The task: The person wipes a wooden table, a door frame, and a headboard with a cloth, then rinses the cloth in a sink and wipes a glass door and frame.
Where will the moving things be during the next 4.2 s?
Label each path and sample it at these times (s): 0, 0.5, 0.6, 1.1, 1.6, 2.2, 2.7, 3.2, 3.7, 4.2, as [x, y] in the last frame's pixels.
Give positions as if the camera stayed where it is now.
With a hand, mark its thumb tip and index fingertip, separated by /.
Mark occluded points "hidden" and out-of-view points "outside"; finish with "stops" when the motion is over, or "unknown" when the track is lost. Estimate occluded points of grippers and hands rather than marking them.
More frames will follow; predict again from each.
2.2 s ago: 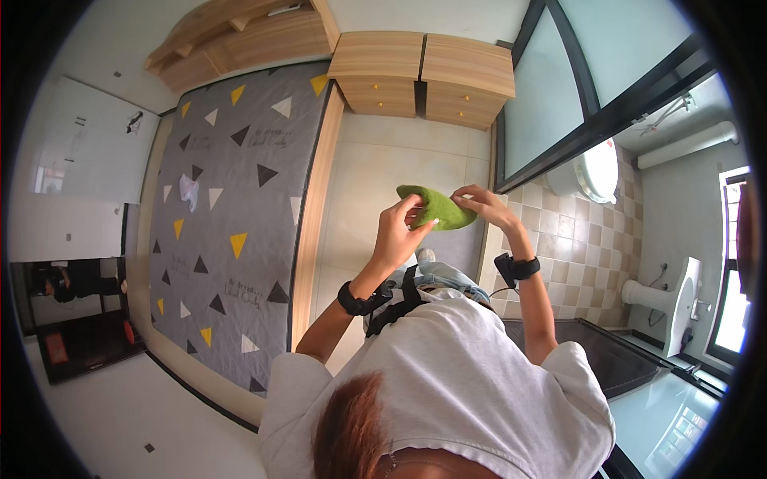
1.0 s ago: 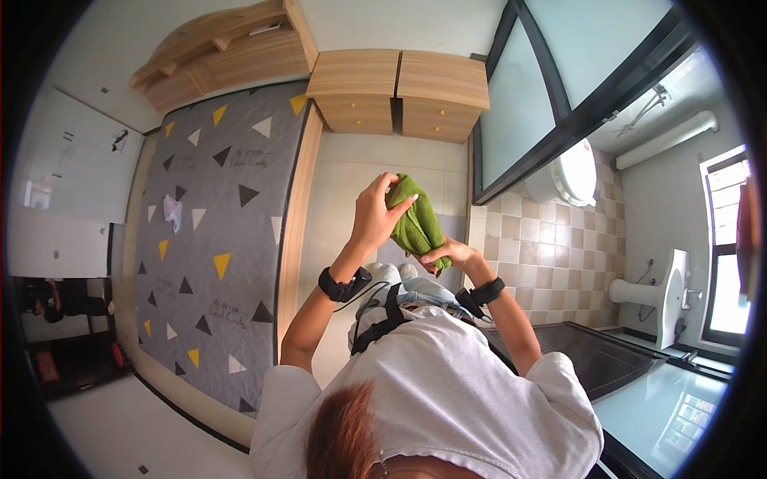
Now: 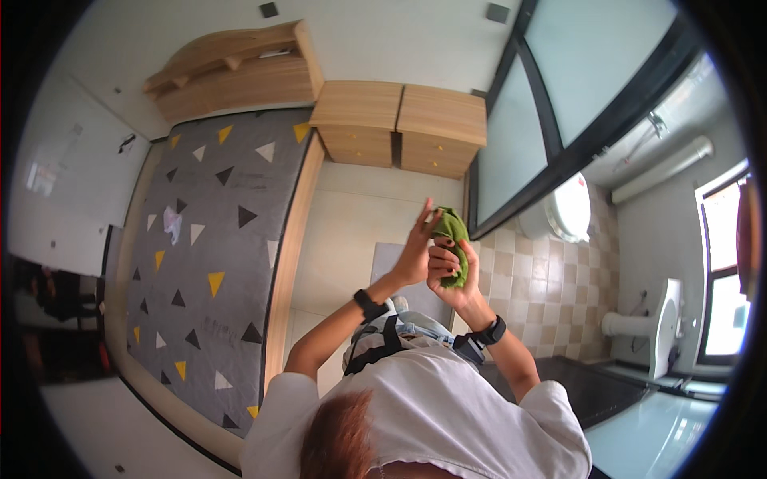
green cloth: [452, 243] [508, 279] [513, 285] [571, 296] [629, 285] [692, 269] [714, 295] [712, 309] [713, 306] [719, 312]
left hand: [448, 247]/[437, 203] [510, 252]/[532, 250] [518, 263]/[541, 260] [573, 283]/[589, 284] [622, 280]/[654, 262] [690, 266]/[697, 277] [716, 289]/[719, 289] [712, 312]/[710, 313] [713, 308]/[711, 313] [716, 299]/[725, 308]
right hand: [462, 235]/[454, 241] [498, 289]/[491, 292] [494, 295]/[498, 293] [560, 299]/[598, 287] [617, 291]/[632, 293] [691, 273]/[689, 276] [709, 295]/[709, 300] [712, 317]/[716, 315] [711, 313]/[718, 306] [720, 313]/[718, 310]

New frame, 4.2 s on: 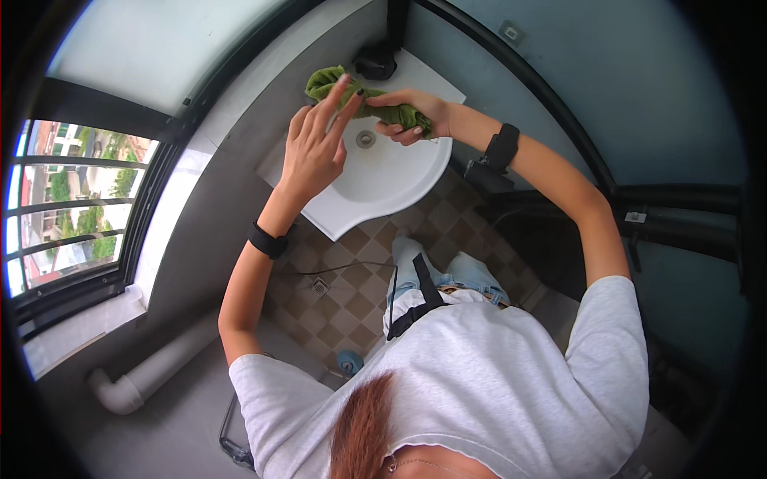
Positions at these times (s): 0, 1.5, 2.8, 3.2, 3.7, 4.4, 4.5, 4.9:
green cloth: [367, 102] [366, 105] [532, 291] [522, 266] [542, 291] [549, 330] [546, 327] [576, 322]
left hand: [340, 139]/[361, 94] [387, 112]/[376, 114] [515, 281]/[531, 268] [499, 256]/[514, 242] [531, 286]/[542, 272] [547, 334]/[557, 321] [541, 331]/[550, 318] [542, 315]/[545, 304]
right hand: [372, 99]/[366, 112] [366, 86]/[358, 75] [548, 300]/[543, 296] [531, 283]/[538, 271] [561, 296]/[548, 299] [563, 343]/[566, 326] [556, 339]/[568, 328] [598, 333]/[608, 328]

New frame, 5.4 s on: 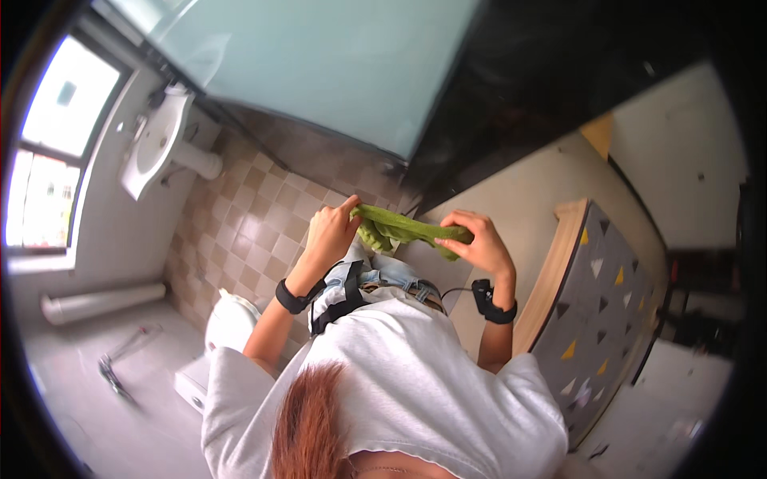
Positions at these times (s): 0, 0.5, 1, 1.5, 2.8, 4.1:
green cloth: [404, 229] [330, 175] [277, 110] [298, 123] [264, 59] [332, 105]
left hand: [358, 214]/[358, 201] [306, 180]/[295, 162] [290, 100]/[270, 100] [296, 113]/[293, 118] [279, 50]/[249, 49] [355, 106]/[329, 76]
right hand: [444, 237]/[449, 228] [375, 184]/[374, 178] [319, 135]/[320, 132] [316, 148]/[316, 143] [301, 90]/[297, 87] [346, 159]/[350, 160]

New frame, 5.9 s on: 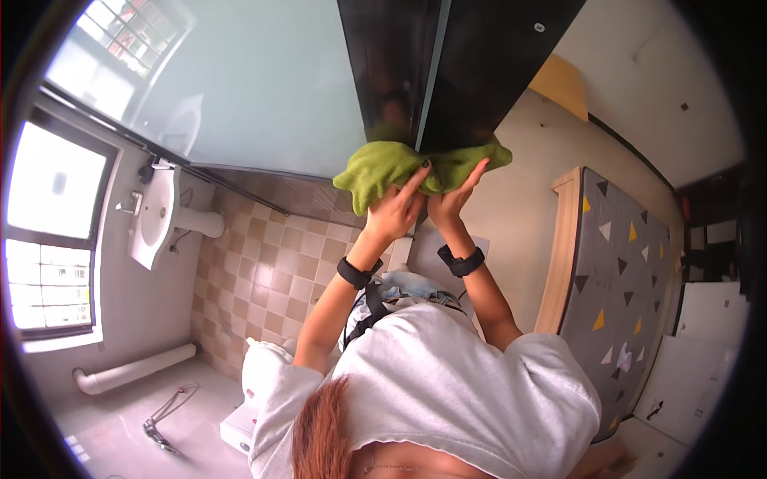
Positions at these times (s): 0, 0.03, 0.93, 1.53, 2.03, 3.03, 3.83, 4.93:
green cloth: [413, 168] [413, 169] [454, 234] [501, 179] [488, 175] [430, 190] [428, 194] [536, 102]
left hand: [421, 190]/[427, 160] [421, 192]/[429, 162] [432, 249]/[426, 240] [469, 221]/[466, 221] [477, 221]/[473, 228] [440, 200]/[433, 190] [439, 212]/[430, 196] [513, 109]/[508, 108]
right hand: [430, 169]/[486, 157] [431, 172]/[485, 159] [479, 224]/[501, 201] [514, 169]/[522, 146] [487, 177]/[503, 141] [430, 197]/[419, 179] [445, 197]/[437, 178] [544, 99]/[547, 93]

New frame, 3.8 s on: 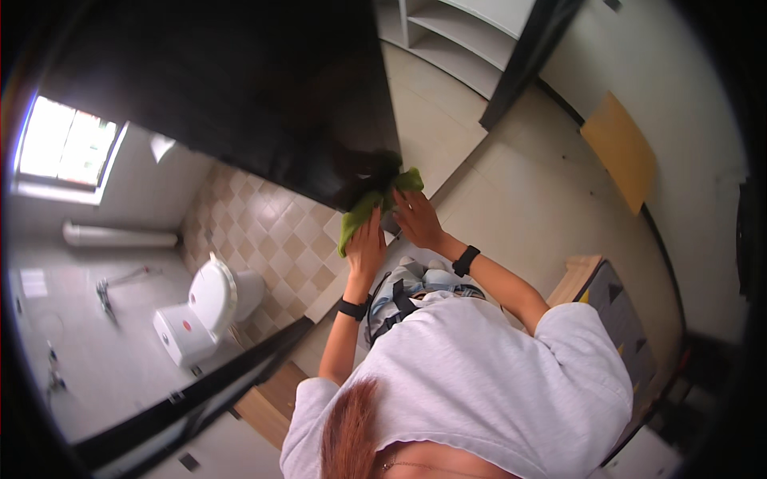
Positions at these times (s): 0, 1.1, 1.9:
green cloth: [376, 200] [573, 152] [580, 66]
left hand: [381, 225]/[376, 203] [533, 146]/[528, 142] [567, 60]/[568, 52]
right hand: [396, 213]/[395, 187] [587, 154]/[594, 149] [607, 94]/[609, 84]

